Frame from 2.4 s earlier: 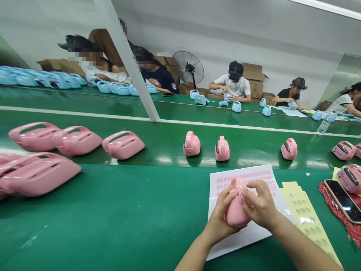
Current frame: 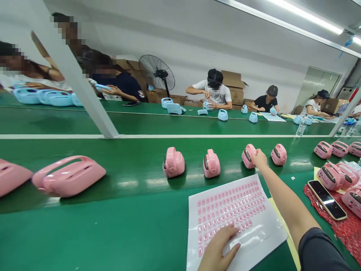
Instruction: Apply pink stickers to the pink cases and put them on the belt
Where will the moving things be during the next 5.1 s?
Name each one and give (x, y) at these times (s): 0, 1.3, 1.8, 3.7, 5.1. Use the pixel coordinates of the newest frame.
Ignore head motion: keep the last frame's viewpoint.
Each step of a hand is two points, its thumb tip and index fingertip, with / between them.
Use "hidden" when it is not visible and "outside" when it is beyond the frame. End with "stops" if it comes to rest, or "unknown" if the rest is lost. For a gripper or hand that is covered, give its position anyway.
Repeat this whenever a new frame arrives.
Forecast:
pink case with handle: (249, 157) (268, 155) stops
pink case with handle: (212, 164) (240, 199) (291, 181) stops
white sheet of pink stickers: (232, 224) (232, 224) (258, 244) outside outside
left hand: (235, 245)/(239, 230) (199, 213)/(191, 199) (211, 207)/(198, 193) (237, 244)/(231, 224) (216, 242)/(219, 222)
right hand: (249, 148)/(250, 147) (246, 198)/(248, 196) (299, 178)/(297, 177) (259, 211)/(248, 218) (258, 210)/(260, 211)

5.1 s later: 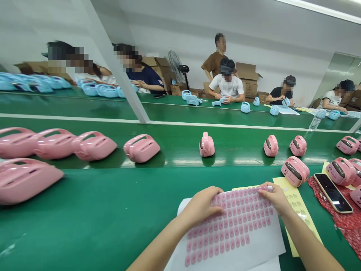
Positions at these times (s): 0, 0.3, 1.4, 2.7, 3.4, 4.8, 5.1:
pink case with handle: (295, 172) (295, 172) (295, 172) (264, 185) (228, 195) (227, 196) (226, 198)
white sheet of pink stickers: (234, 230) (230, 233) (240, 219) (246, 215) stops
left hand: (220, 210)/(224, 196) (221, 205)/(220, 209) (220, 188)/(227, 180) (256, 191)/(261, 171) (220, 188)/(219, 179) (215, 187)/(222, 179) (213, 189)/(221, 179)
right hand: (257, 190)/(260, 193) (256, 192)/(259, 196) (258, 181)/(255, 173) (280, 171)/(272, 177) (281, 189)/(279, 181) (282, 179)/(281, 182) (283, 179)/(282, 182)

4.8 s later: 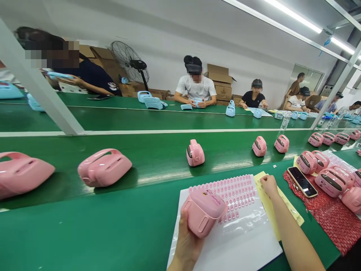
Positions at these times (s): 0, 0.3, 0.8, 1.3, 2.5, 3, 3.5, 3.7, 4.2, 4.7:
pink case with handle: (203, 212) (202, 214) (203, 216) (204, 215) (206, 213) (189, 212) (184, 211) (188, 213) (193, 211) (189, 212)
left hand: (186, 205)/(196, 193) (183, 207)/(195, 193) (185, 207)/(198, 194) (189, 206)/(198, 196) (191, 208)/(189, 200) (170, 204)/(185, 194) (167, 209)/(177, 195) (167, 211)/(186, 195) (174, 215)/(187, 196) (172, 217)/(187, 197)
right hand: (261, 179)/(260, 183) (262, 179)/(261, 183) (262, 179)/(262, 184) (259, 181)/(260, 185) (211, 207)/(215, 208) (253, 177)/(254, 179) (266, 178)/(264, 175) (249, 178)/(246, 176) (206, 202)/(209, 206) (200, 206)/(203, 211)

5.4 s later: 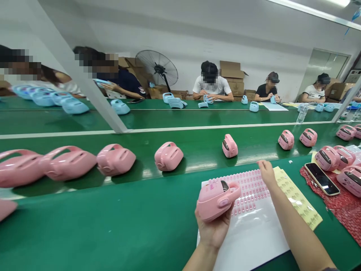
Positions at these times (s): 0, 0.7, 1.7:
pink case with handle: (216, 199) (231, 203) (231, 207)
left hand: (204, 201)/(214, 185) (232, 224)/(225, 188) (231, 225)/(226, 191)
right hand: (256, 165)/(253, 166) (240, 189)/(244, 191) (233, 204)/(228, 199)

